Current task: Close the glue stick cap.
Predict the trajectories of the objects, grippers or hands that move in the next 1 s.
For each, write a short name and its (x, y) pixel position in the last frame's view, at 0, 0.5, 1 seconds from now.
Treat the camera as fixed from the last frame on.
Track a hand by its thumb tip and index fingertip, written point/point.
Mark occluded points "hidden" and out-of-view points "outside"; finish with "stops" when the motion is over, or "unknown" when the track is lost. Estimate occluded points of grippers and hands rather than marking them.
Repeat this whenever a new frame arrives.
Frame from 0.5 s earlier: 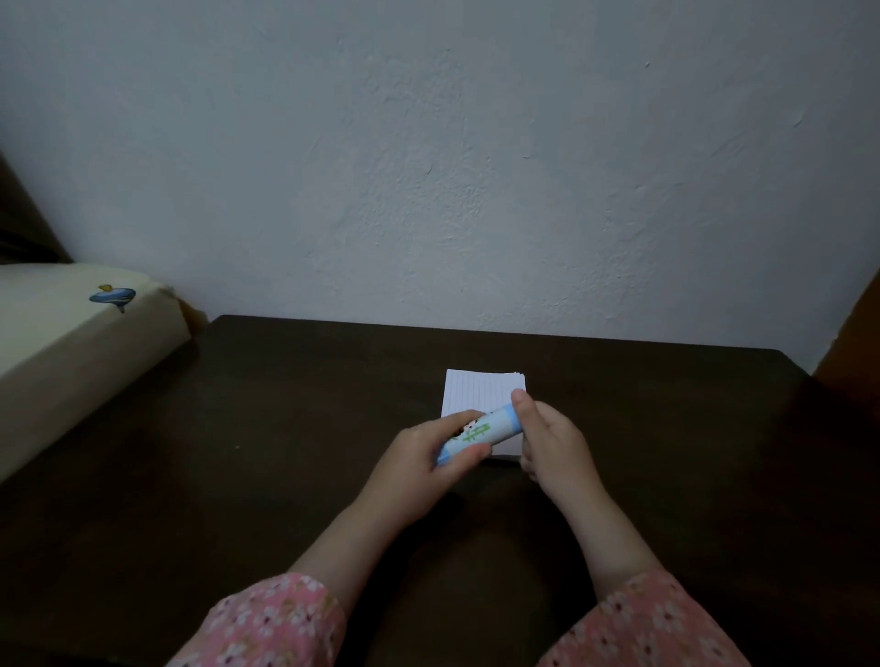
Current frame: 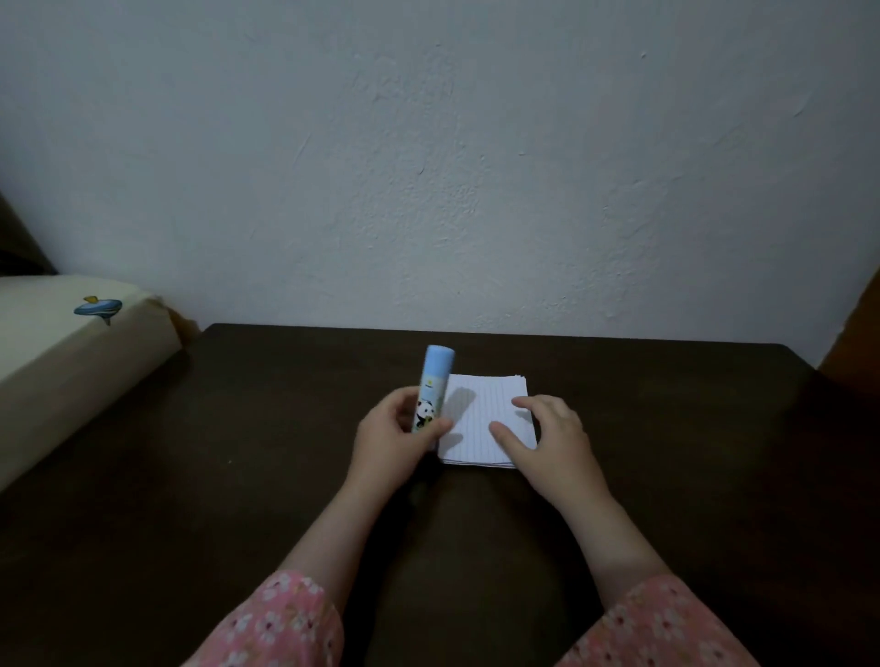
blue glue stick with panda label: (432, 393) (413, 379) (414, 380)
left hand: (449, 418)/(431, 387) (434, 398)/(412, 371) (434, 405)/(398, 370)
right hand: (496, 420)/(510, 398) (481, 431)/(502, 402) (482, 428)/(500, 401)

